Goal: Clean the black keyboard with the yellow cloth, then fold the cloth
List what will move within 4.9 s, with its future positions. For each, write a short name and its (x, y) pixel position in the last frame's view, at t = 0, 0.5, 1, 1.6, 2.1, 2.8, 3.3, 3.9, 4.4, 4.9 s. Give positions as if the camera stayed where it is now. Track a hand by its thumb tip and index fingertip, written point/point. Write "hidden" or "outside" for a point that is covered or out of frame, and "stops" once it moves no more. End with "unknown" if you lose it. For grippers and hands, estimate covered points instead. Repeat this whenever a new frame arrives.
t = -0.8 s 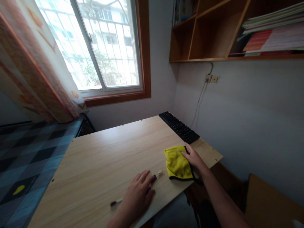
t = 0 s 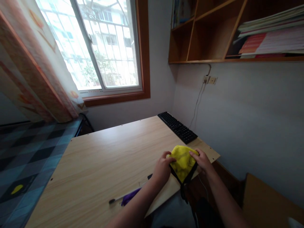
yellow cloth with black trim: (183, 162) (184, 161) (179, 158) (173, 155) (173, 155) (171, 158) (172, 159) (162, 146) (154, 150) (146, 154)
left hand: (166, 167)/(177, 161) (185, 181)/(185, 167) (167, 149)/(169, 145) (156, 152)/(160, 149) (158, 151)/(163, 145) (150, 157)/(155, 158) (156, 152)/(159, 152) (151, 149)/(150, 143) (144, 156)/(145, 150) (141, 145)/(138, 141)
right hand: (189, 152)/(191, 155) (192, 148)/(194, 151) (178, 144)/(178, 133) (186, 165)/(177, 157) (187, 150)/(182, 147) (187, 172)/(181, 170) (187, 159)/(186, 155) (174, 136)/(175, 132) (165, 137)/(163, 126) (147, 157)/(140, 144)

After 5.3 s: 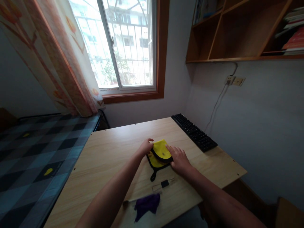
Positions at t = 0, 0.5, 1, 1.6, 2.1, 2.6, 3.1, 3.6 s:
yellow cloth with black trim: (160, 155) (159, 156) (162, 157) (163, 157) (174, 148) (221, 161) (221, 160) (224, 162)
left hand: (153, 145)/(153, 141) (149, 153)/(149, 149) (161, 153)/(166, 151) (163, 158)/(163, 145) (124, 147)/(129, 140) (114, 184)/(115, 167) (132, 206)/(134, 184) (134, 207)/(135, 187)
right hand: (173, 161)/(166, 146) (175, 158)/(168, 154) (173, 158)/(167, 158) (165, 153)/(169, 152) (177, 143)/(181, 140) (232, 163)/(229, 153) (212, 159)/(213, 151) (186, 167)/(182, 157)

